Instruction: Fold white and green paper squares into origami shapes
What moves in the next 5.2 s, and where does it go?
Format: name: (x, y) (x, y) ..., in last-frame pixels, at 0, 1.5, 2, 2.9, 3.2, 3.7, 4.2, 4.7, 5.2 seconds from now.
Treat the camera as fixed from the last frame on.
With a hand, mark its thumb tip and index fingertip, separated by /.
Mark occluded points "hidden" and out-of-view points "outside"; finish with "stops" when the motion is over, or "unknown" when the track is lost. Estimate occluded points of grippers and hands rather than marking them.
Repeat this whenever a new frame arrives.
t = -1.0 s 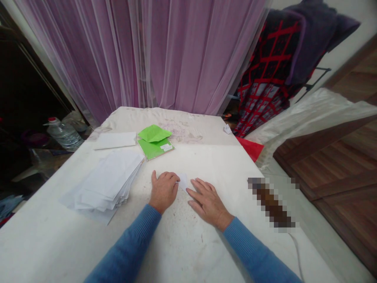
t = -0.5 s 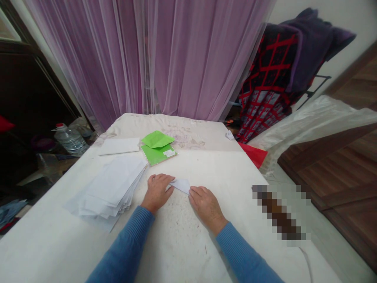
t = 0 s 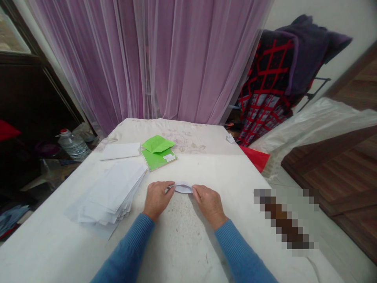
small folded white origami paper: (183, 189) (181, 183) (179, 197) (185, 195) (184, 195) (185, 196) stops
left hand: (173, 187)/(175, 184) (174, 188)/(176, 182) (172, 189)/(176, 190) (177, 197)/(180, 195) (178, 194)/(178, 196) (178, 195)/(177, 199) (179, 196)/(176, 200) (178, 196)/(180, 189) (177, 196)/(184, 190)
right hand: (195, 189)/(192, 191) (189, 188)/(185, 185) (194, 191)/(188, 182) (193, 190)/(189, 191) (192, 190)/(188, 194) (192, 191)/(189, 193) (192, 192)/(189, 192) (192, 192)/(190, 191) (187, 191)/(189, 192)

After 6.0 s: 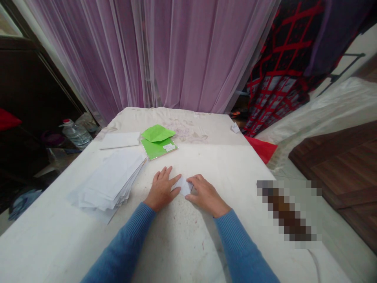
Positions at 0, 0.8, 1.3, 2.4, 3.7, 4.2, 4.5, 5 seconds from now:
small folded white origami paper: (183, 186) (183, 176) (182, 177) (186, 176) (185, 187) (183, 188) (182, 191) (181, 191)
left hand: (178, 188)/(181, 176) (175, 182)/(179, 173) (180, 189)/(185, 182) (180, 189)/(183, 182) (181, 204)/(184, 192) (180, 205)/(184, 192) (178, 206)/(183, 193) (177, 202)/(183, 193)
right hand: (188, 197)/(186, 183) (189, 173)/(191, 177) (186, 171)/(186, 171) (186, 174)/(190, 165) (187, 194)/(186, 180) (186, 187)/(183, 178) (184, 193)/(179, 185) (185, 192)/(182, 182)

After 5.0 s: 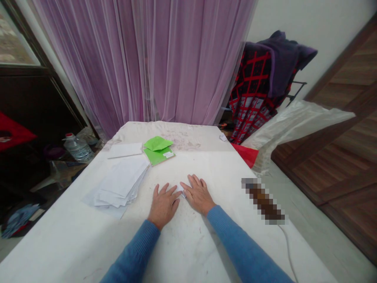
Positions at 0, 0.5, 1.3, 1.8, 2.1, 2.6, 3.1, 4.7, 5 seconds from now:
loose stack of white paper sheets: (118, 183) (118, 183) (118, 183) (118, 183) (118, 183) (118, 183) (118, 183) hidden (125, 151)
left hand: (178, 199)/(182, 192) (178, 193)/(182, 188) (178, 196)/(183, 191) (183, 190)/(184, 186) (181, 192)/(184, 187) (166, 169)/(167, 168) unknown
right hand: (184, 191)/(181, 184) (187, 204)/(182, 195) (188, 207)/(183, 198) (188, 208)/(184, 198) (188, 207)/(184, 198) stops

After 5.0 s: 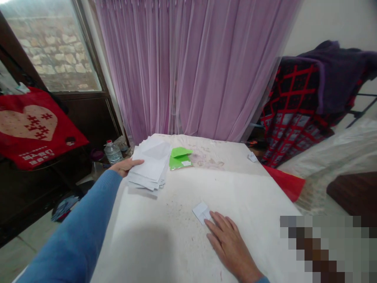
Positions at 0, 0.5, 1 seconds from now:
loose stack of white paper sheets: (150, 164) (169, 162) (168, 163)
left hand: (148, 163)/(147, 163) (164, 162)/(154, 152) (178, 176)/(179, 167)
right hand: (210, 236)/(204, 222) (211, 236)/(204, 222) (208, 225)/(204, 216)

